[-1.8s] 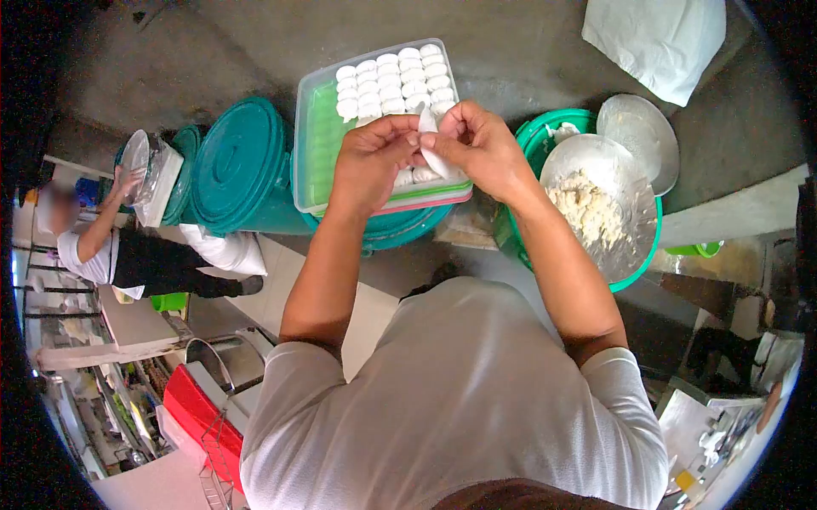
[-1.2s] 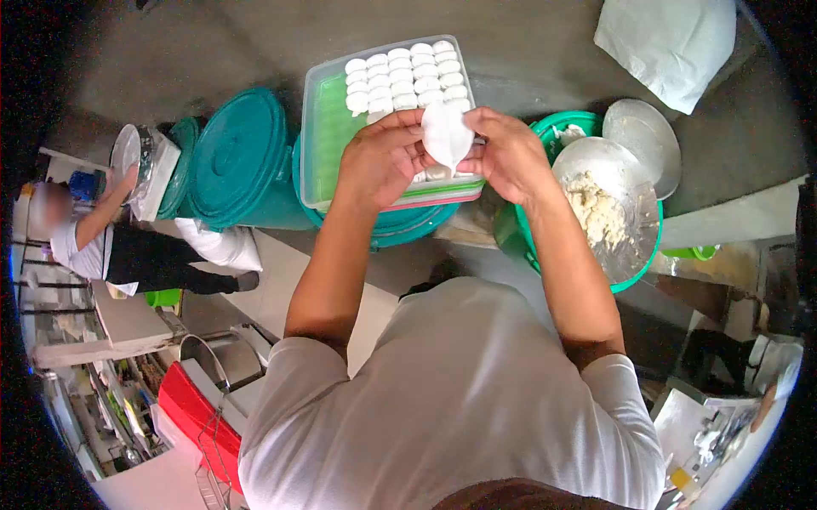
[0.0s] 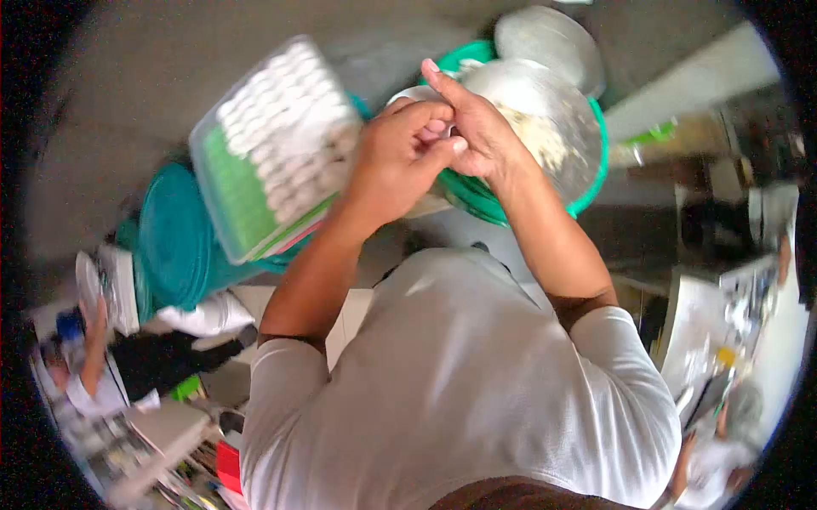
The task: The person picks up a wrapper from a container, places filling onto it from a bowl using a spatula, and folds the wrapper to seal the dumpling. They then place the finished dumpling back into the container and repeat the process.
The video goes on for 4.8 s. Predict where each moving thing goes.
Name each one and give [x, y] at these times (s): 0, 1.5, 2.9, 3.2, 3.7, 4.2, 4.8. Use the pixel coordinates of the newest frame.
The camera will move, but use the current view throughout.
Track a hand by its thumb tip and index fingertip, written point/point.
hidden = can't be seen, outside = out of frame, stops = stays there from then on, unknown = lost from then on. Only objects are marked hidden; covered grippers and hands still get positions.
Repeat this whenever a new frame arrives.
round white dumpling wrapper: [411, 98] [555, 173] [586, 178] [566, 183] [604, 217] [592, 227] [580, 221]
narrow metal spatula: hidden [454, 162] [454, 162] [484, 161] [528, 160] [558, 156] [546, 180]
left hand: [447, 136]/[449, 113] [550, 167]/[547, 159] [570, 169]/[574, 162] [524, 171]/[527, 158] [489, 163]/[499, 153] [512, 152]/[530, 143] [513, 173]/[524, 168]
right hand: [435, 65]/[408, 96] [568, 175]/[567, 169] [621, 188]/[564, 156] [588, 177]/[568, 162] [630, 207]/[613, 201] [621, 215]/[600, 209] [608, 207]/[587, 202]

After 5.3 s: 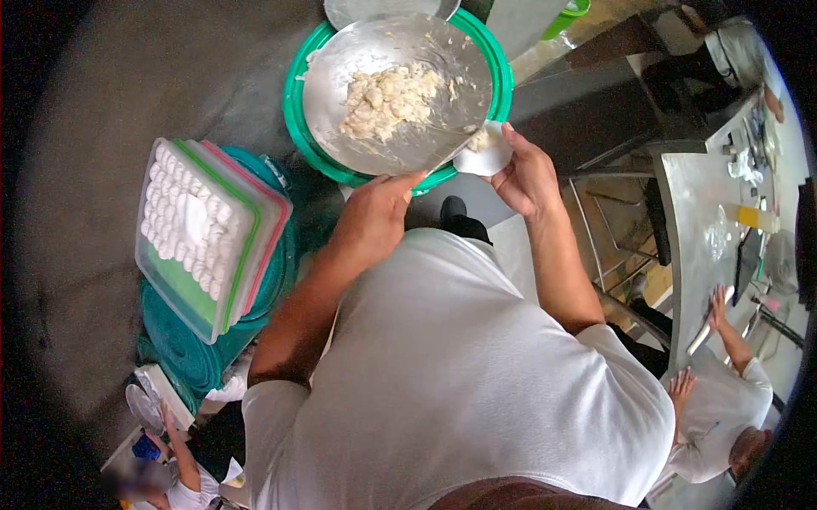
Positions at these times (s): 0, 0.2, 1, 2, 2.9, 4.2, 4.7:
round white dumpling wrapper: [484, 149] [487, 151] [486, 151] [476, 156] [475, 160] [466, 170] [469, 174]
narrow metal spatula: [440, 162] [434, 158] [389, 156] [398, 148] [348, 150] [389, 182] [433, 181]
left hand: [404, 193]/[418, 175] [393, 188]/[410, 165] [361, 159]/[377, 147] [359, 166]/[371, 152] [319, 176]/[333, 157] [349, 196]/[364, 180] [379, 202]/[402, 182]
right hand: [509, 122]/[482, 122] [513, 123]/[488, 123] [509, 125]/[484, 127] [499, 128]/[475, 130] [495, 133]/[472, 135] [489, 139]/[465, 140] [502, 140]/[468, 140]

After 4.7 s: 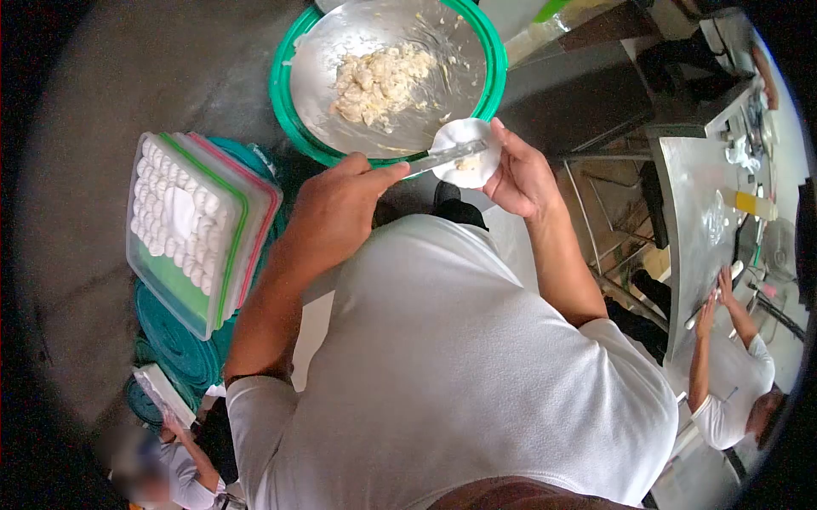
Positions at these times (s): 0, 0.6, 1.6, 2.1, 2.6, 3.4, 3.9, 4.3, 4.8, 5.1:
round white dumpling wrapper: [465, 154] [483, 150] [475, 132] [358, 144] [271, 299] [220, 377] [215, 383] [220, 383] [223, 376] [225, 375]
narrow metal spatula: [428, 162] [385, 135] [373, 148] [342, 160] [311, 174] stops
left hand: [371, 185]/[395, 164] [357, 164]/[368, 144] [338, 153]/[344, 137] [324, 167]/[329, 146] [308, 291]/[254, 262] [243, 372]/[203, 359] [226, 385]/[196, 362] [245, 379]/[210, 366] [240, 385]/[207, 367] [239, 382]/[211, 364]
right hand: [498, 119]/[463, 119] [507, 121]/[481, 123] [496, 100]/[470, 103] [395, 176]/[363, 131] [301, 298]/[260, 235] [222, 368]/[206, 360] [233, 371]/[216, 370] [221, 377]/[203, 373] [239, 372]/[221, 368] [238, 376]/[220, 371]

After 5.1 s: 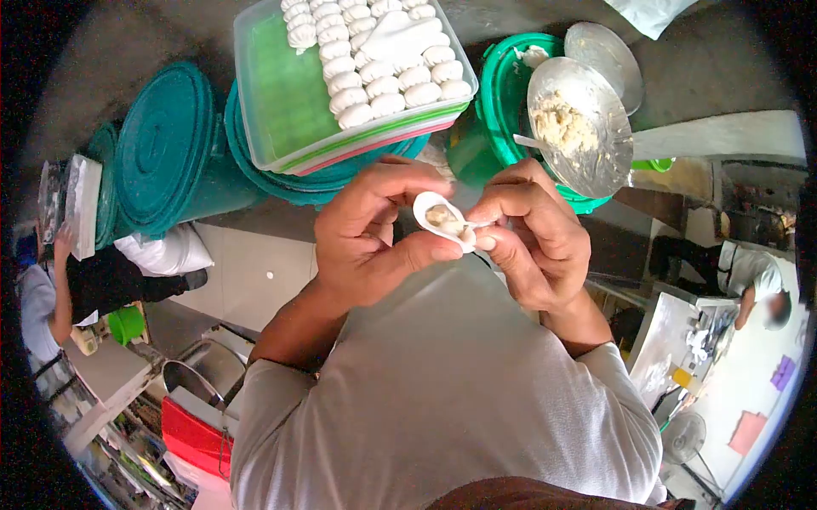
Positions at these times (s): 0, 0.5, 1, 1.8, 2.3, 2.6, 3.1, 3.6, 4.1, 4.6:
round white dumpling wrapper: [444, 221] [441, 224] [423, 214] [487, 163] [428, 111] [279, 64] [303, 48] stops
left hand: [454, 242]/[445, 192] [435, 236]/[434, 193] [408, 216]/[406, 187] [470, 149]/[483, 138] [434, 122]/[431, 78] [280, 68]/[275, 44] [301, 53]/[299, 32] [310, 50]/[289, 31] [272, 42]/[260, 37] [295, 47]/[288, 38]
right hand: [476, 234]/[480, 209] [457, 237]/[464, 210] [432, 218]/[437, 196] [519, 174]/[513, 148] [447, 89]/[460, 110] [404, 43]/[409, 54] [391, 47]/[398, 47] [395, 56]/[390, 31] [401, 51]/[390, 37] [402, 54]/[396, 45]

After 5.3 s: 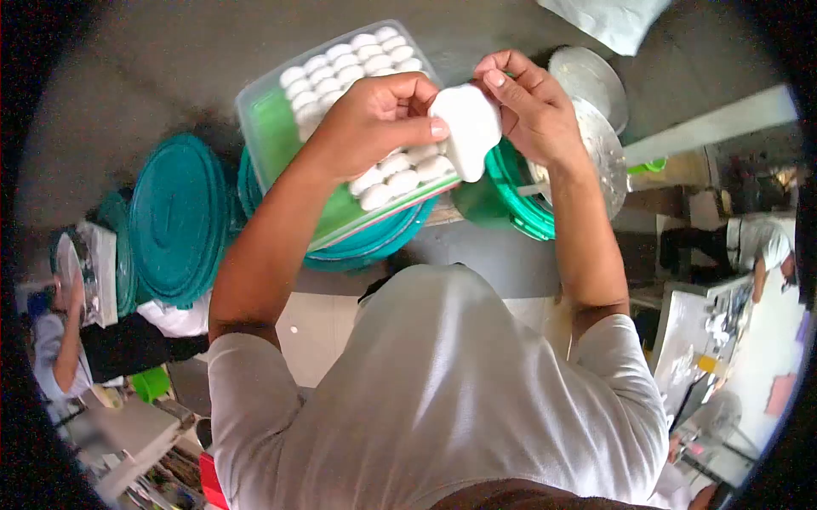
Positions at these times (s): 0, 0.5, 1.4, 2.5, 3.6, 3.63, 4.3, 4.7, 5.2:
round white dumpling wrapper: [466, 127] [586, 204] [585, 253] [584, 238] [581, 242] [581, 241] [589, 246] [588, 247] [582, 245]
narrow metal spatula: [544, 187] [539, 185] [534, 182] [575, 238] [560, 215] [563, 219] [578, 243] [554, 207] [543, 185]
left hand: [443, 128]/[447, 110] [603, 208]/[602, 196] [536, 185]/[539, 176] [578, 235]/[586, 231] [565, 213]/[569, 211] [568, 217]/[572, 215] [578, 230]/[583, 231] [564, 202]/[567, 199] [546, 182]/[547, 179]
right hand: [486, 72]/[478, 77] [647, 215]/[604, 176] [615, 241]/[601, 236] [614, 232]/[600, 224] [615, 232]/[600, 224] [616, 232]/[601, 224] [625, 239]/[607, 227] [621, 238]/[605, 230] [614, 235]/[599, 227]

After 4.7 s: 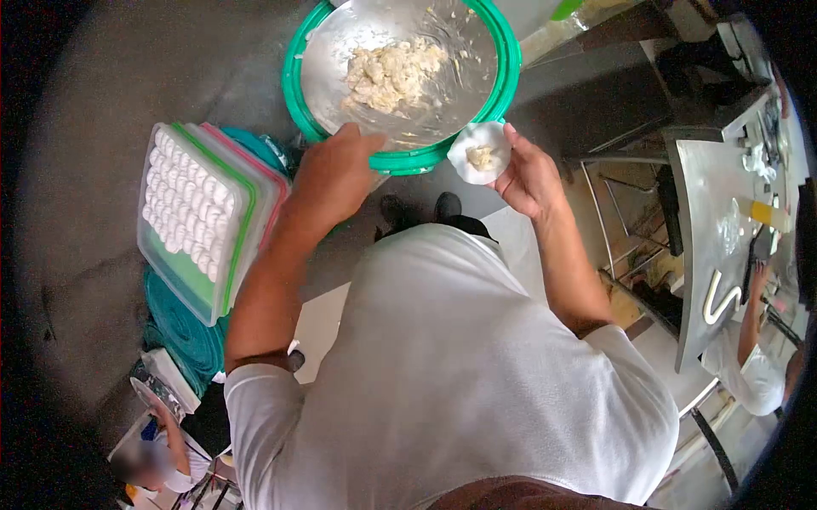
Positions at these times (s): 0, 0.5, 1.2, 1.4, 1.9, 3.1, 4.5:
round white dumpling wrapper: [480, 153] [475, 152] [468, 153] [466, 153] [457, 155] [463, 156] [378, 162]
narrow metal spatula: [393, 140] [365, 126] [359, 137] [370, 147] [413, 169] [426, 170] [320, 157]
left hand: [359, 150]/[377, 135] [323, 146]/[338, 133] [317, 146]/[335, 133] [330, 162]/[345, 150] [365, 186]/[384, 174] [366, 194]/[389, 173] [377, 214]/[375, 150]
right hand: [510, 123]/[480, 125] [502, 122]/[476, 123] [493, 123]/[469, 126] [490, 121]/[466, 124] [482, 119]/[454, 121] [497, 122]/[463, 124] [418, 189]/[403, 135]

